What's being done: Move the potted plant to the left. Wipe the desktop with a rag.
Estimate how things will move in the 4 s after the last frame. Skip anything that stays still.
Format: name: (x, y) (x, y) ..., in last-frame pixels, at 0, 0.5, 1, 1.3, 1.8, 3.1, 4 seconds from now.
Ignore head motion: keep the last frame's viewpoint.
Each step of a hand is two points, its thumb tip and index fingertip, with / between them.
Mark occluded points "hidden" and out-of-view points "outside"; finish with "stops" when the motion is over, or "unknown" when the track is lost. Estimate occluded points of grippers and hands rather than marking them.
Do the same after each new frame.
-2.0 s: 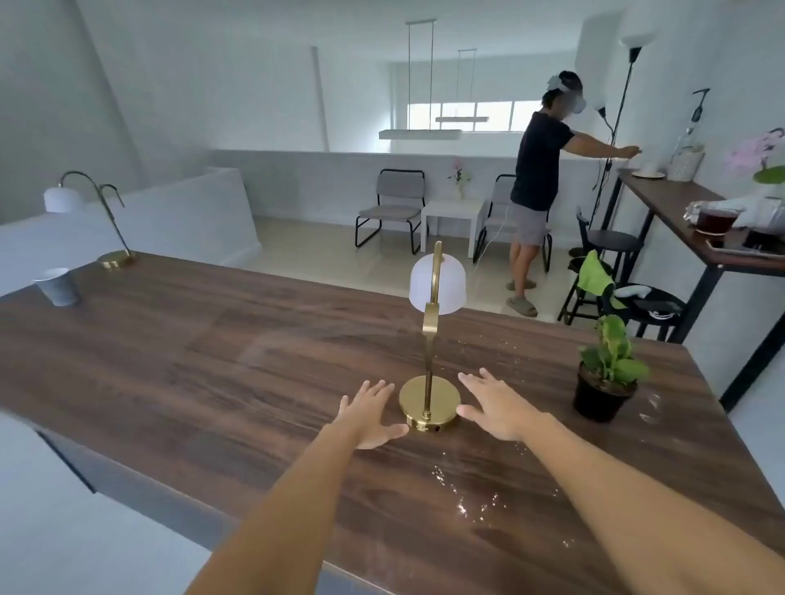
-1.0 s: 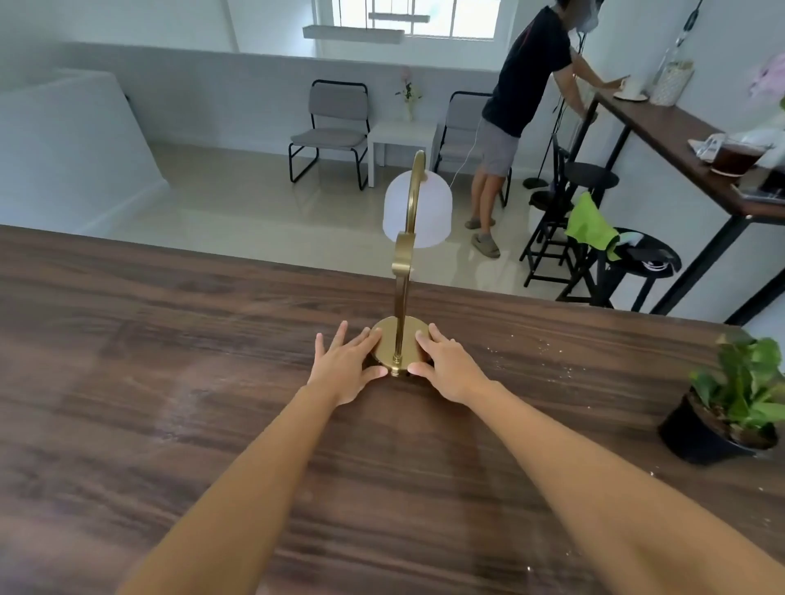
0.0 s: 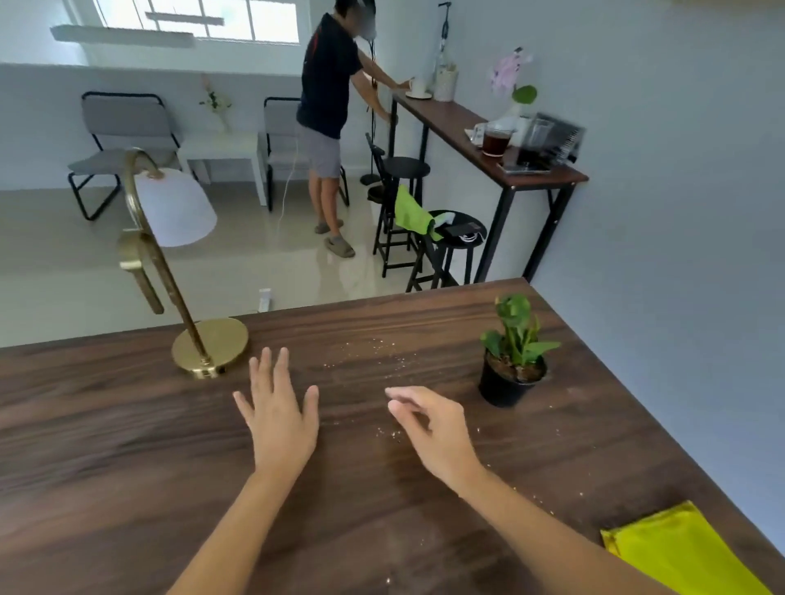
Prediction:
small green plant in black pot: (513, 356) (513, 354) (348, 319) (219, 353) (183, 373) stops
folded yellow rag: (687, 555) (687, 555) (687, 555) (687, 555) (687, 555) outside outside
left hand: (308, 385)/(279, 351) (519, 383)/(492, 362) (345, 351)/(325, 336) (211, 390)/(202, 374) (174, 436)/(151, 410) outside outside
right hand: (393, 402)/(386, 393) (533, 386)/(525, 360) (369, 351)/(367, 324) (242, 383)/(247, 357) (244, 417)/(254, 374) outside outside/(579, 584)

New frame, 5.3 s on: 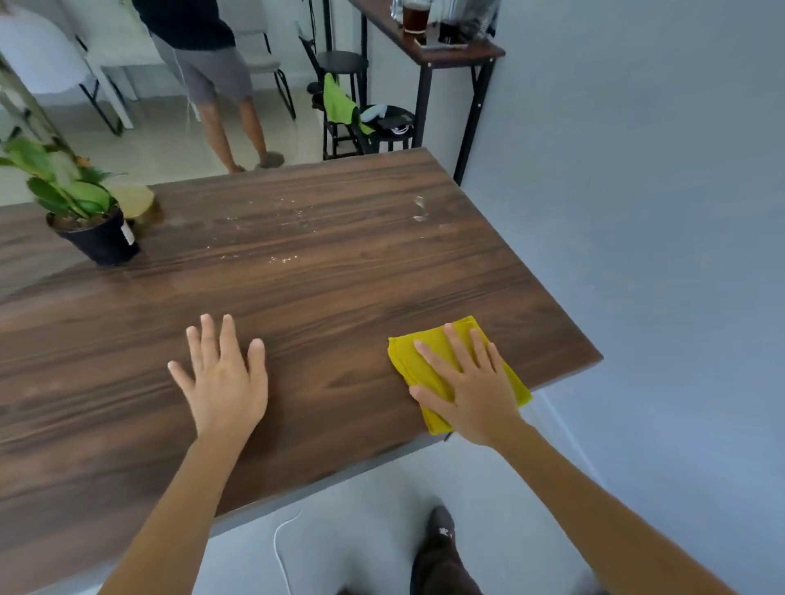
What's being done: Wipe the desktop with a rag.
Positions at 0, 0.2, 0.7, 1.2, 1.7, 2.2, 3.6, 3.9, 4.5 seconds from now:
folded yellow rag: (456, 373) (539, 337) (428, 219) (460, 216) (422, 285) (387, 193) (314, 170) (270, 221) (204, 212)
left hand: (254, 344)/(226, 321) (298, 333)/(265, 314) (303, 328)/(264, 310) (303, 325)/(264, 312) (282, 314)/(249, 301) (243, 281)/(202, 271) (244, 274)/(202, 269) (222, 269)/(191, 263) (147, 305)/(116, 303)
right hand: (416, 388)/(423, 345) (498, 345)/(505, 311) (388, 228)/(398, 208) (426, 219)/(435, 201) (395, 316)/(389, 282) (353, 201)/(368, 185) (283, 175)/(295, 158) (250, 246)/(235, 227) (169, 227)/(163, 209)

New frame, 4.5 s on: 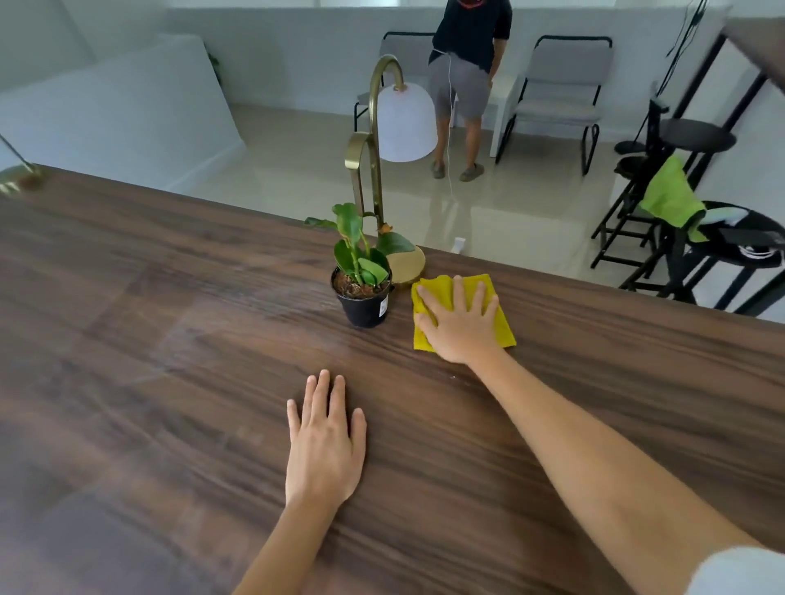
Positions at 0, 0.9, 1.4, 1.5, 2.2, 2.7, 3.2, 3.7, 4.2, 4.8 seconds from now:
folded yellow rag: (460, 313) (556, 537) (497, 412) (494, 504) (379, 539) (395, 467) (573, 553) outside outside outside
left hand: (356, 409)/(337, 377) (354, 410)/(334, 378) (353, 411)/(338, 380) (341, 412)/(332, 378) (238, 474)/(233, 435) (238, 474)/(233, 434) (274, 515)/(265, 465) (308, 575)/(281, 527) (308, 585)/(278, 530) outside/(427, 533)
right hand: (420, 311)/(424, 285) (499, 565)/(498, 494) (441, 422)/(456, 379) (433, 539)/(433, 473) outside/(311, 519) (322, 490)/(350, 433) (505, 569)/(533, 501) outside outside outside

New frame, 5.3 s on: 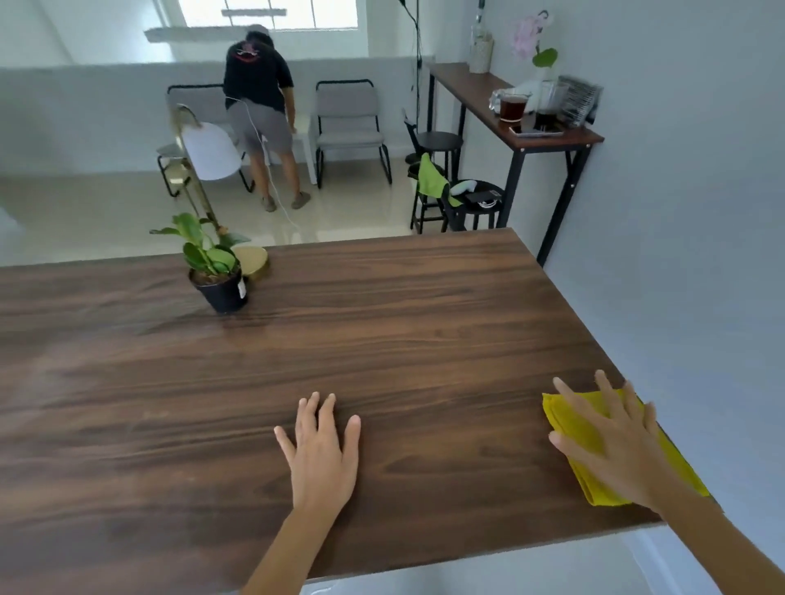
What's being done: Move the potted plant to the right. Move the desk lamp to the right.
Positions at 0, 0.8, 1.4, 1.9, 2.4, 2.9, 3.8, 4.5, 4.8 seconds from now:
brass desk lamp with white shade: (200, 190) (200, 190) (200, 190) (200, 190) (200, 190) (200, 190) (212, 196) (222, 199) (245, 200)
small green plant in black pot: (216, 270) (216, 270) (237, 265) (427, 220) (503, 214) (513, 216) stops
folded yellow rag: (621, 447) hidden hidden (561, 393) hidden hidden hidden hidden hidden
left hand: (350, 419)/(333, 398) (184, 298)/(177, 299) (218, 281)/(215, 276) (412, 229)/(406, 225) (490, 223)/(487, 217) (423, 223)/(417, 222) (249, 276)/(218, 264) (275, 280)/(248, 265) (276, 278)/(261, 260)
right hand: (555, 431)/(561, 376) (242, 284)/(254, 279) (250, 275)/(245, 263) (440, 229)/(437, 222) (521, 221)/(512, 217) (485, 207)/(485, 204) (260, 257)/(257, 246) (275, 259)/(272, 250) (300, 272)/(298, 268)

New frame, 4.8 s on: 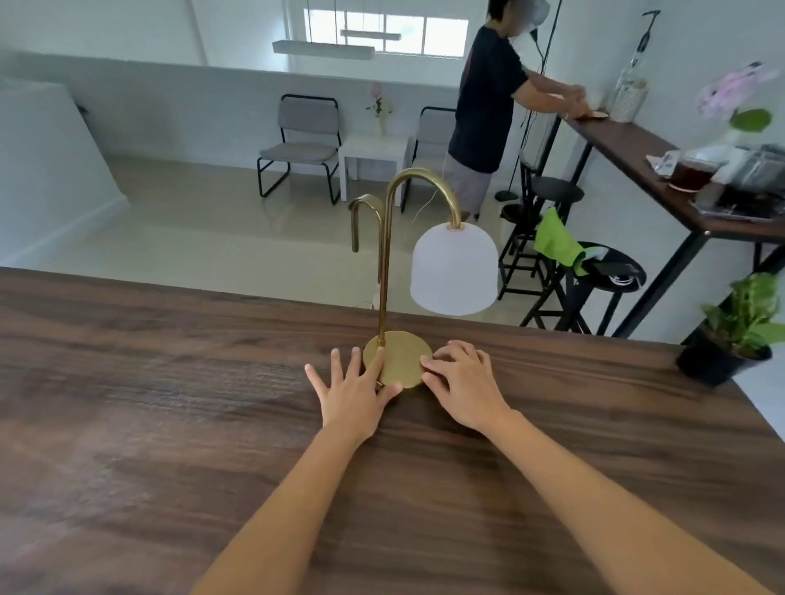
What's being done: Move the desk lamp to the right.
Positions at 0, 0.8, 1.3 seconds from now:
brass desk lamp with white shade: (386, 272) (543, 288) (680, 293)
left hand: (397, 376)/(378, 342) (496, 379)/(493, 350) (615, 379)/(609, 353)
right hand: (427, 372)/(422, 360) (530, 380)/(537, 353) (650, 382)/(652, 357)

